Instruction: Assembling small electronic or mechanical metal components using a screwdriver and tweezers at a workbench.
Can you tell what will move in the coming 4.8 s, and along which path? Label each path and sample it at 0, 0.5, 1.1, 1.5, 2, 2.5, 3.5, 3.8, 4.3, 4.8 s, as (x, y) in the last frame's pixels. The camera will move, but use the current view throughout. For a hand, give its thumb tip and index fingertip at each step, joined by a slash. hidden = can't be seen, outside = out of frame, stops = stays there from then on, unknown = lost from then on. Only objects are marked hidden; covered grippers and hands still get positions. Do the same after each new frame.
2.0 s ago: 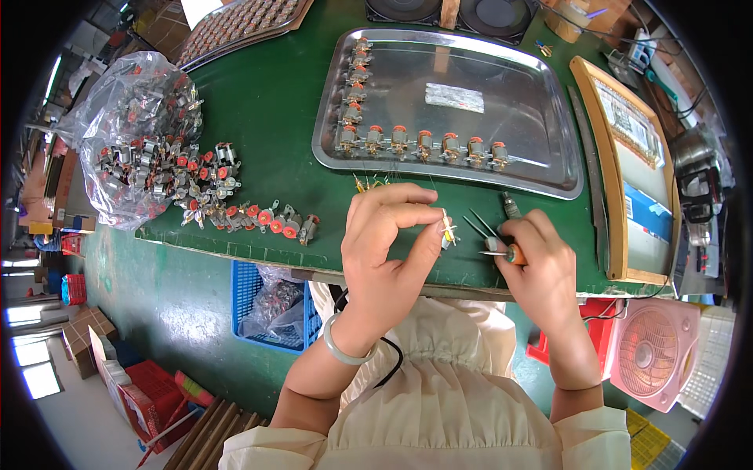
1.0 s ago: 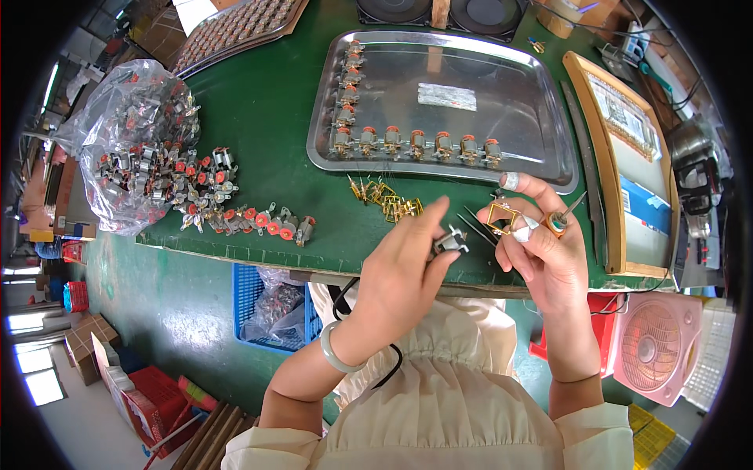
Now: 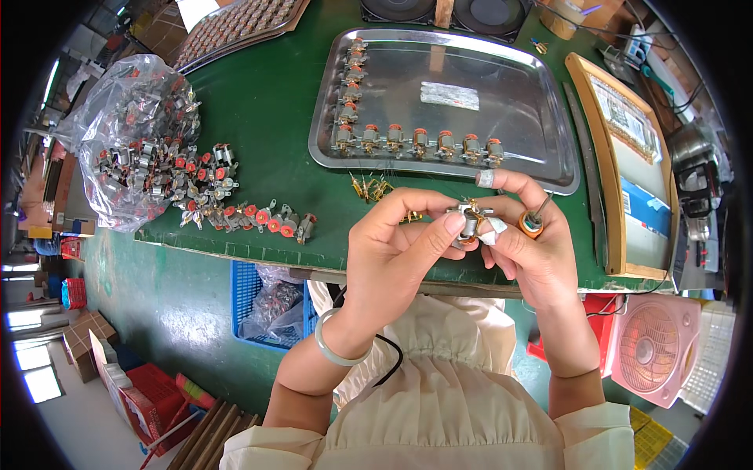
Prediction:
orange-handled screwdriver: (532, 222) (535, 234) (533, 229) (533, 226) (534, 227) (534, 226) (468, 241) (459, 241) (446, 235) (455, 236)
metal component with orange cap: (467, 223) (473, 227) (473, 225) (475, 224) (475, 222) (477, 220) (402, 187) (390, 187) (381, 188) (383, 192)
small brass bracket: (476, 216) (479, 223) (479, 219) (478, 218) (480, 215) (482, 212) (410, 200) (396, 199) (389, 197) (380, 194)
left hand: (455, 220)/(453, 205) (461, 225)/(463, 210) (464, 225)/(465, 209) (463, 221)/(464, 208) (465, 218)/(464, 206) (466, 218)/(466, 207) (386, 194)/(388, 162) (375, 194)/(377, 164) (365, 198)/(363, 166) unknown
right hand: (490, 223)/(488, 181) (489, 237)/(505, 185) (490, 233)/(504, 177) (493, 231)/(501, 176) (493, 226)/(504, 177) (490, 227)/(505, 177) (473, 266)/(474, 225) (462, 258)/(466, 220) (451, 255)/(452, 215) (475, 245)/(465, 229)

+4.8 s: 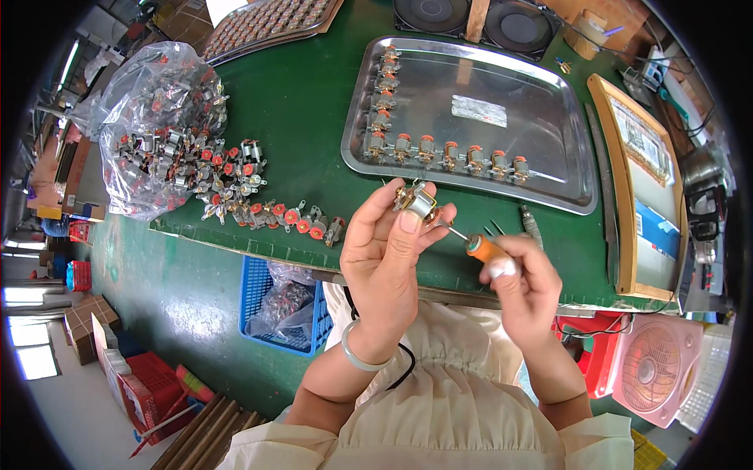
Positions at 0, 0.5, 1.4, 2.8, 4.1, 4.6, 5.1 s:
orange-handled screwdriver: (482, 248) (479, 255) (534, 224) (520, 206) (522, 218) (546, 246) (556, 244)
metal component with orange cap: (421, 201) (424, 206) (476, 248) (477, 249) (477, 250) (478, 243) (481, 240)
small brass bracket: (418, 203) (410, 200) hidden hidden hidden (477, 239) (478, 236)
right hand: (502, 258)/(492, 242) (489, 251)/(476, 264) (540, 233)/(564, 167) (543, 210)/(531, 153) (512, 185)/(540, 199) (510, 250)/(505, 241) (520, 241)/(514, 227)

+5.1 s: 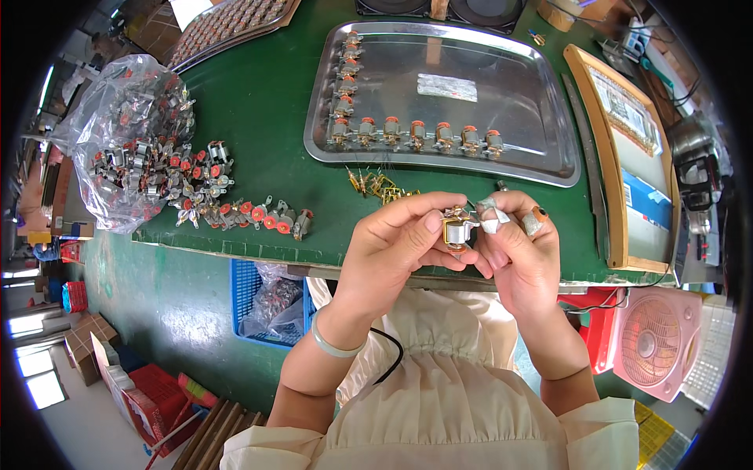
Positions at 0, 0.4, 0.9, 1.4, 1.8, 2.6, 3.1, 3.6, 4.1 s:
orange-handled screwdriver: (534, 220) (543, 223) (504, 240) (505, 222) (506, 242) (526, 263) (528, 268) (529, 279) (531, 238)
metal tweezers: (499, 236) (499, 236) hidden hidden hidden (482, 227) (481, 235) (484, 242) (488, 261)
metal component with orange cap: (451, 221) (453, 218) (456, 215) (458, 213) (455, 209) (442, 201) (448, 200) (453, 207) (456, 220)
small brass bracket: (447, 217) (448, 215) (448, 211) (451, 208) (448, 203) (438, 200) (441, 200) (448, 206) (450, 217)
right hand: (494, 219)/(487, 204) (514, 221)/(501, 210) (462, 247)/(465, 220) (474, 235)/(456, 227) (458, 236)/(473, 216) (493, 242)/(498, 220) (494, 263)/(495, 234) (498, 265)/(498, 240) (500, 263)/(480, 258)

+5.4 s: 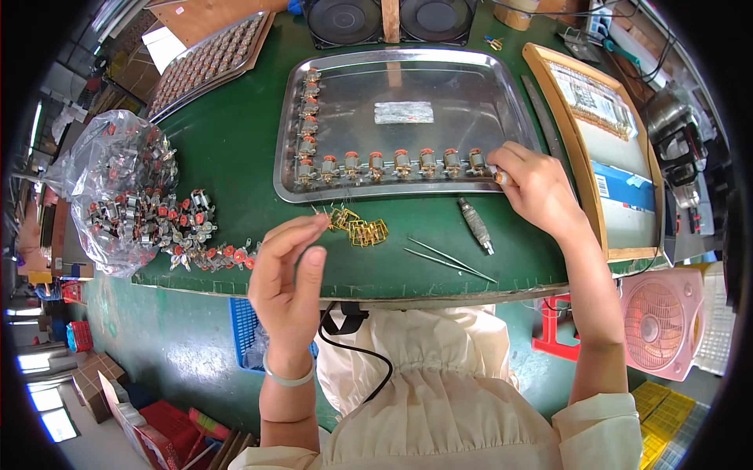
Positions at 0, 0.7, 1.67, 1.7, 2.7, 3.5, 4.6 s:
orange-handled screwdriver: (500, 179) (494, 259) (507, 172) (507, 171) (321, 245) (341, 284) (428, 227)
metal component with orange cap: (475, 163) (451, 211) (469, 161) stops
metal component with orange cap: (276, 263) (276, 263) (276, 261) (276, 262) (304, 261) (311, 258) (353, 251)
left hand: (320, 251)/(312, 228) (425, 258)/(421, 237) (274, 274)/(266, 236) (274, 280)/(268, 238) (307, 285)/(289, 241) (311, 268)/(294, 253) (336, 256)/(338, 242)
right hand: (509, 175)/(502, 163) (489, 232)/(483, 213) (504, 170)/(494, 153) (503, 170)/(494, 151) (301, 280)/(318, 263) (339, 266)/(319, 253) (399, 239)/(382, 182)

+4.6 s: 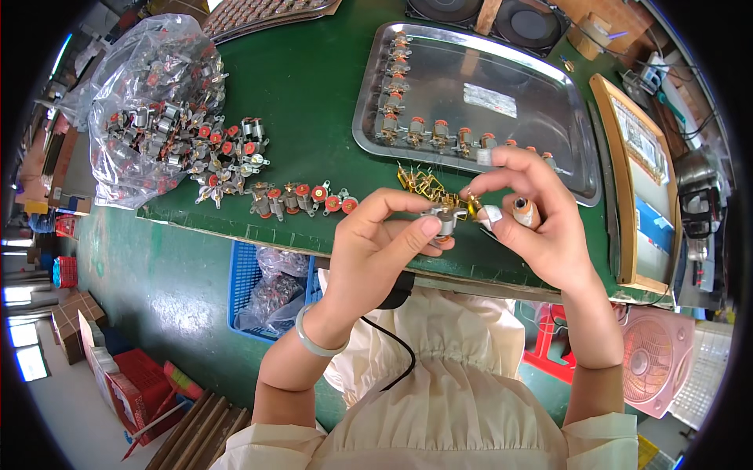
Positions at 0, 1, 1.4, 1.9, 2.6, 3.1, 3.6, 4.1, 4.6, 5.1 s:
orange-handled screwdriver: (525, 211) (521, 204) (524, 203) (559, 221) (556, 273) (546, 251) (545, 249) (542, 253) (547, 239) (548, 239)
grey tape-wrapped driver tool: (540, 219) (540, 219) (540, 219) (540, 219) (520, 241) (511, 233) (502, 232) (510, 235) (524, 222) (532, 221)
metal component with orange cap: (444, 219) (464, 220) (469, 217) (457, 211) (482, 205) (486, 184) (476, 186) (483, 188) (468, 184) (475, 199)
small brass bracket: (472, 208) (469, 216) (473, 217) (456, 202) (474, 196) (473, 176) (480, 198) (486, 201) (470, 196) (464, 189)
left hand: (429, 220)/(428, 205) (457, 214)/(454, 203) (456, 211)/(454, 201) (451, 215)/(442, 191) (468, 208)/(466, 173) (471, 190)/(460, 151) (464, 192)/(455, 154) (470, 197)/(460, 158) (453, 189)/(447, 154) (464, 203)/(459, 167)
right hand: (491, 217)/(493, 157) (491, 215)/(487, 168) (495, 216)/(490, 168) (536, 224)/(550, 191) (525, 263)/(541, 236) (510, 255)/(518, 234) (507, 270)/(517, 238) (510, 248)/(512, 250) (525, 242)/(540, 234) (535, 237)/(550, 220)

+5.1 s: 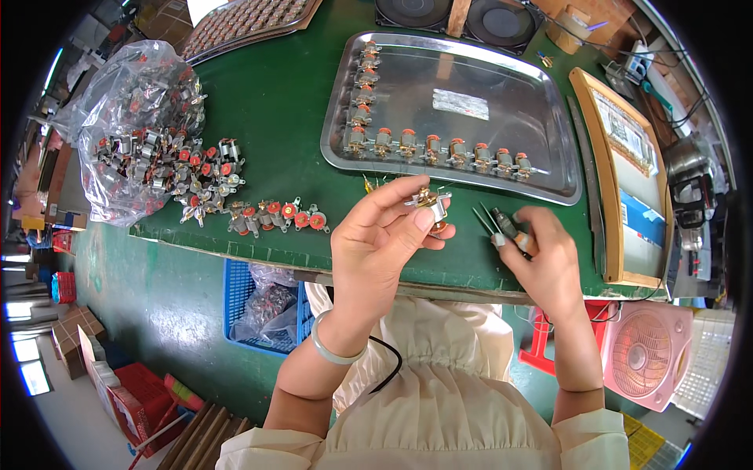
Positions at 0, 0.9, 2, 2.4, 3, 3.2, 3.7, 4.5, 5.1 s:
orange-handled screwdriver: (525, 242) (480, 253) (480, 246) (474, 250) (465, 251) (461, 246) (467, 254) (467, 256) (530, 211)
metal component with orange cap: (433, 209) (411, 188) (412, 192) (408, 195) (406, 197) (408, 196) (414, 195) (445, 226) (462, 243)
small brass bracket: (426, 199) (418, 192) (399, 187) (392, 188) (391, 191) (394, 190) (400, 187) hidden hidden
left hand: (425, 213)/(420, 176) (387, 192)/(398, 163) (397, 203)/(389, 162) (394, 209)/(380, 165) (395, 211)/(381, 167) unknown
right hand: (512, 240)/(527, 223) (474, 271)/(487, 239) (478, 262)/(487, 221) (488, 253)/(479, 246) (490, 239)/(458, 264) (496, 244)/(462, 249) (488, 249)/(458, 245) (486, 251)/(469, 258) (530, 226)/(544, 167)

